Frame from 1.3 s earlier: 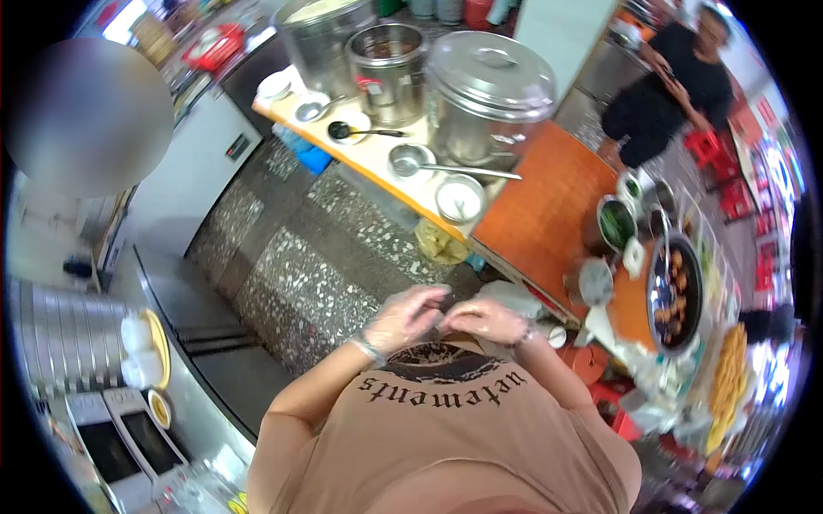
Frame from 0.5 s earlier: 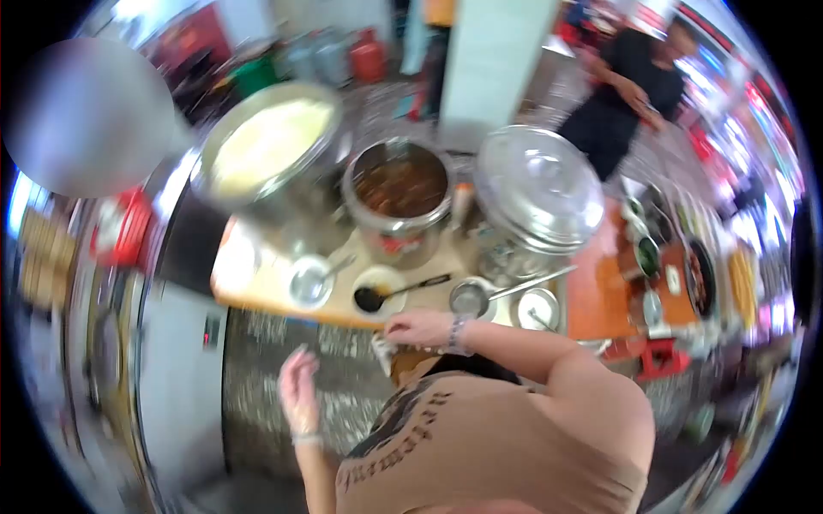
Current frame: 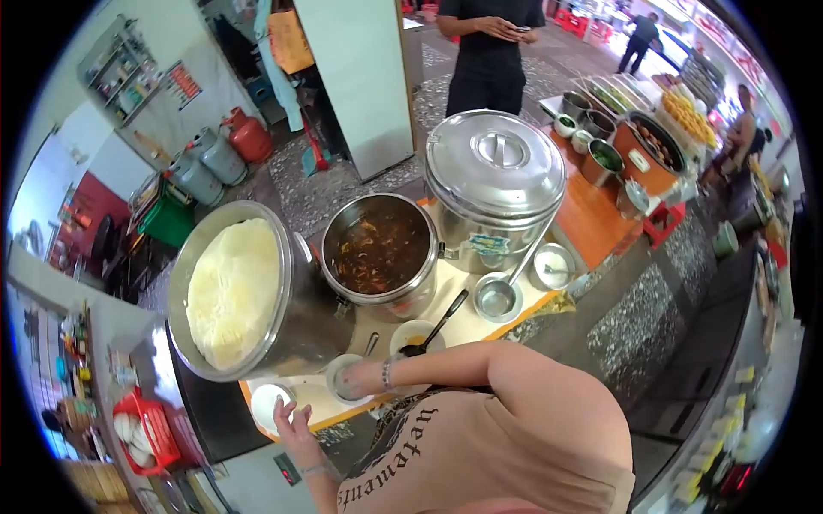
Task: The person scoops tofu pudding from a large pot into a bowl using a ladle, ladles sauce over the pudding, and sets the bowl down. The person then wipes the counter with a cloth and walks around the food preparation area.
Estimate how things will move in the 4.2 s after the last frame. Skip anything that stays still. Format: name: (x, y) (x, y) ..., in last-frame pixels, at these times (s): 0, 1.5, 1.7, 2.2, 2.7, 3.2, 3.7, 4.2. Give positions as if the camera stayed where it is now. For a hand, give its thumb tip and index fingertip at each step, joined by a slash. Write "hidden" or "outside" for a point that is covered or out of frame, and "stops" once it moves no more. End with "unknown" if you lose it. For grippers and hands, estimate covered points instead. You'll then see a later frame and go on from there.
metal ladle with wide flat scoop: (352, 375) (332, 372) (317, 357) (296, 335) (222, 327) (232, 304) (219, 283) (187, 301)
white serving bowl: (270, 406) (270, 406) (270, 406) (270, 406) (270, 406) (258, 402) (218, 402) (266, 408)
left hand: (299, 413)/(284, 400) (255, 394)/(258, 386) (231, 386)/(234, 378) (206, 392)/(210, 391) (254, 409)/(253, 407) (244, 404)/(245, 403) (212, 418)/(215, 411) (261, 422)/(260, 419)
right hand: (353, 390)/(352, 387) (365, 374)/(376, 371) (355, 363)/(376, 358) (325, 354)/(344, 341) (227, 381)/(230, 379) (235, 364)/(240, 364) (232, 335)/(239, 335) (211, 344)/(219, 340)

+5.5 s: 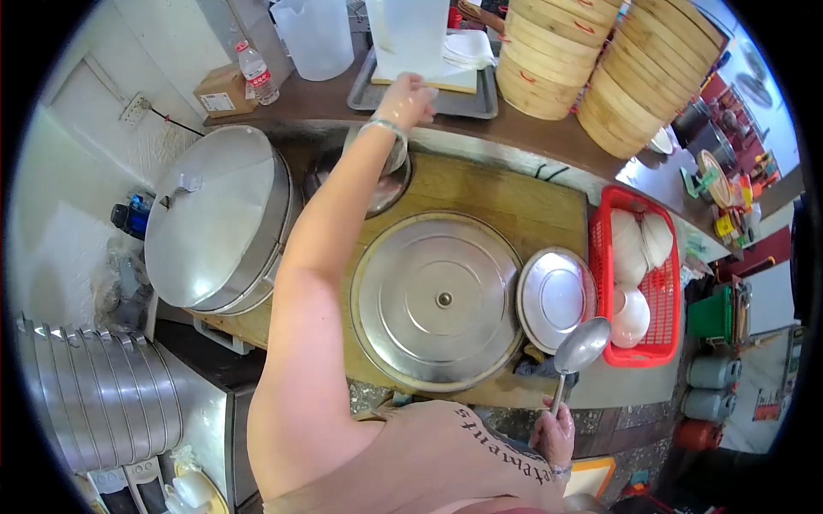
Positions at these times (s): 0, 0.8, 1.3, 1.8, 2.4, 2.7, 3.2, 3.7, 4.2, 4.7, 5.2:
metal ladle with wide flat scoop: (577, 353) (571, 354) (597, 453) outside outside outside outside outside outside outside outside
translucent plastic pitcher: (409, 36) (423, 41) (639, 179) (650, 507) (616, 508) (605, 504) (605, 506) (607, 513) (607, 508) stops
left hand: (433, 92)/(424, 84) (410, 1)/(400, 14) (532, 80)/(523, 105) (650, 482)/(640, 486) (604, 502)/(595, 501) (582, 505)/(576, 501) (579, 506)/(577, 497) (591, 511)/(581, 509) (589, 510)/(578, 505) (582, 505)/(575, 496) (584, 505)/(575, 498)
right hand: (544, 416)/(544, 404) (539, 412)/(540, 401) (556, 496)/(558, 484) outside outside outside outside outside outside outside outside

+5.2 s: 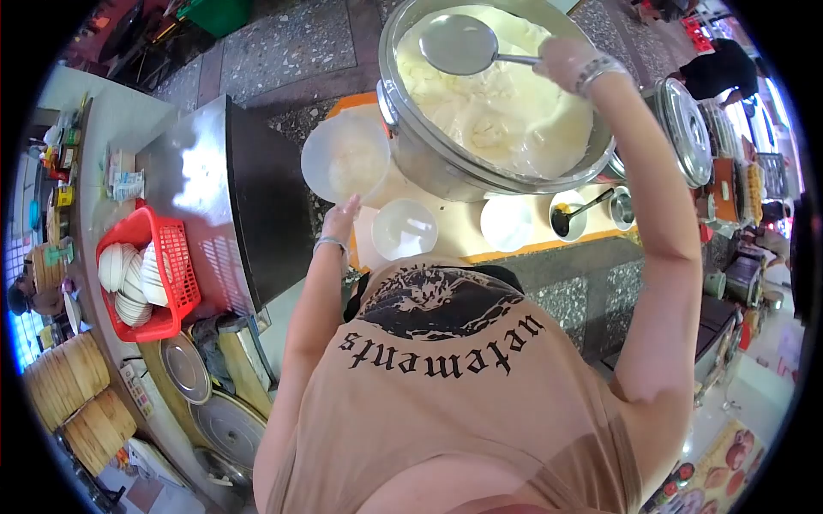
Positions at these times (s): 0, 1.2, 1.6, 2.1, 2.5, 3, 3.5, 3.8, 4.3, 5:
metal ladle with wide flat scoop: (469, 48) (454, 70) (456, 67) (439, 56) (406, 65) (504, 113) (503, 118) (499, 93) (390, 75) (497, 78)
translucent plastic pitcher: (346, 159) (337, 145) (337, 137) (338, 140) (336, 140) (348, 134) (349, 140) (350, 141) (344, 144) (163, 183)
left hand: (357, 199)/(357, 208) (329, 205)/(336, 220) (319, 197)/(332, 215) (325, 198)/(335, 218) (316, 192)/(328, 213) (316, 199)/(332, 214) (314, 210)/(331, 220) (320, 210)/(334, 221) (316, 204)/(333, 221) (158, 194)/(175, 195)
right hand: (537, 67)/(551, 64) (503, 98)/(510, 98) (504, 96)/(512, 94) (525, 80)/(539, 81) (497, 79)/(508, 76) (569, 125)/(568, 119) (568, 129)/(567, 123) (574, 111)/(576, 109) (467, 55)/(477, 50) (552, 149)/(550, 140)

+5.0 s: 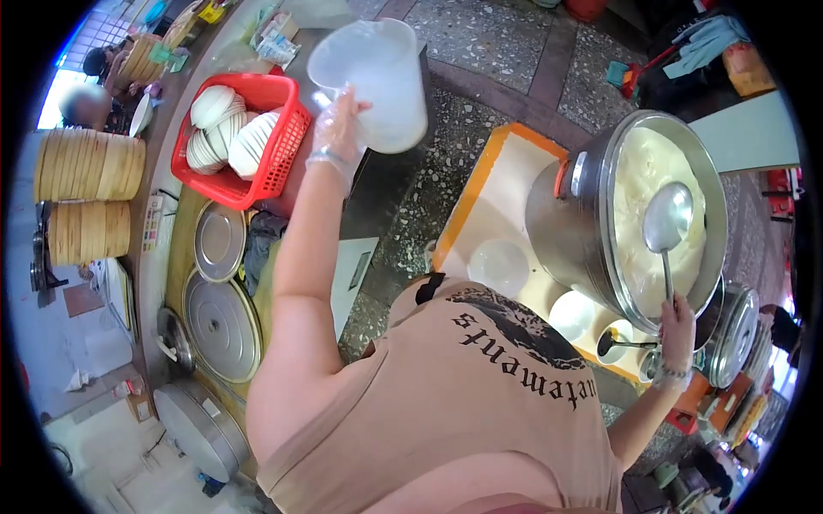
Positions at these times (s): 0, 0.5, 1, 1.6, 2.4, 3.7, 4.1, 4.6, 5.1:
metal ladle with wide flat scoop: (667, 227) (670, 244) (667, 263) (695, 287) (670, 220) (688, 238) (665, 246) (695, 208) (656, 204)
white serving bowl: (498, 267) (498, 267) (498, 267) (500, 269) (497, 234) (595, 225) (637, 234) (606, 220) (590, 214)
translucent plastic pitcher: (372, 84) (321, 50) (327, 54) stops
left hand: (347, 86)/(362, 100) (311, 39)/(322, 44) (451, 189)/(442, 191) (478, 264)/(473, 258) (473, 270)/(482, 250) (566, 219)/(571, 201) (630, 226)/(633, 215) (575, 216)/(583, 194) (554, 212)/(557, 184)
right hand: (666, 304)/(667, 295) (647, 317)/(650, 310) (644, 327)/(647, 320) (673, 353)/(679, 339) (678, 285)/(682, 262) (708, 311)/(700, 283) (701, 302)/(695, 275) (704, 264)/(706, 241) (671, 254)/(664, 238)

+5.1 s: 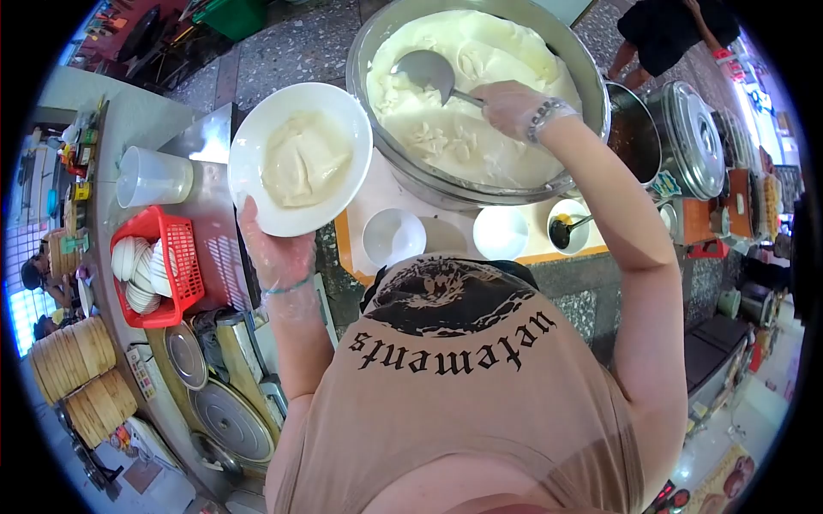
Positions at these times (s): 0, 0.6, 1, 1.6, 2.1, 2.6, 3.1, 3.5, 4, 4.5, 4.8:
metal ladle with wide flat scoop: (431, 77) (413, 110) (416, 108) (428, 95) (447, 49) (382, 65) (464, 33) (408, 64) (411, 70) (407, 78) (416, 67)
white serving bowl: (301, 159) hidden hidden (314, 157) (344, 139) (370, 123) (345, 137) (333, 145) stops
right hand: (490, 107)/(475, 99) (476, 133)/(465, 126) (485, 132)/(471, 121) (501, 122)/(485, 111) (548, 80)/(520, 65) (506, 100)/(473, 75) (517, 59)/(505, 53) (467, 80)/(458, 79) (471, 89)/(456, 87) (481, 101)/(460, 95) (496, 95)/(474, 86)

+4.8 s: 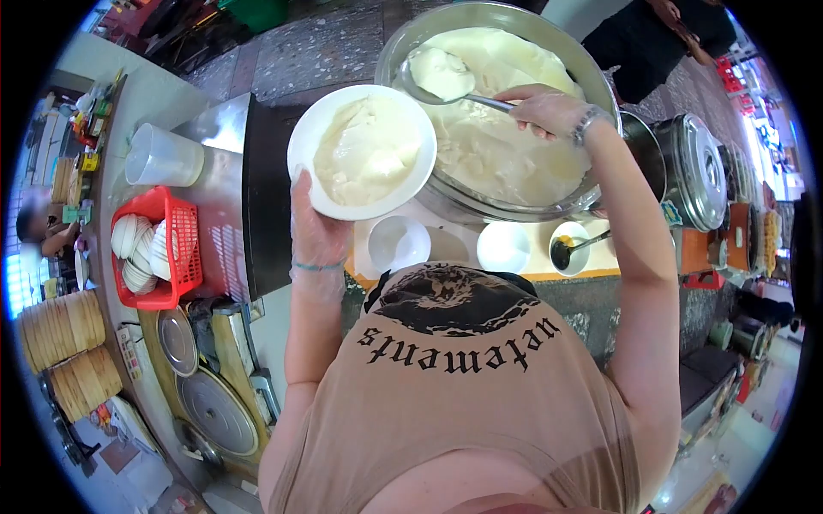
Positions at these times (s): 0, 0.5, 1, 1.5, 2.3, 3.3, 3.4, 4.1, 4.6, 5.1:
metal ladle with wide flat scoop: (446, 80) (467, 79) (587, 124) (573, 280) (626, 251) hidden hidden hidden hidden hidden
white serving bowl: (363, 152) (393, 150) (465, 206) (500, 267) (611, 272) (640, 245) (637, 245) (632, 245) (642, 242) (652, 238)
black ladle: (574, 248) (574, 248) (574, 248) (574, 248) (579, 243) (647, 158) (648, 164) (630, 193) (642, 200) (649, 196)
left hand: (303, 170)/(328, 149) (330, 165)/(362, 144) (405, 230)/(431, 195) (457, 295)/(470, 254) (621, 308)/(599, 277) (635, 263)/(623, 235) (631, 263)/(620, 235) (624, 261)/(612, 233) (632, 258)/(627, 230) (643, 251)/(640, 226)
right hand: (520, 115)/(498, 104) (587, 118)/(555, 101) (681, 233)/(666, 197) (587, 298)/(581, 291) (618, 240)/(615, 235) (676, 195)/(675, 186) (669, 193)/(665, 186) (650, 207)/(646, 197) (665, 216)/(661, 206) (678, 221)/(674, 222)

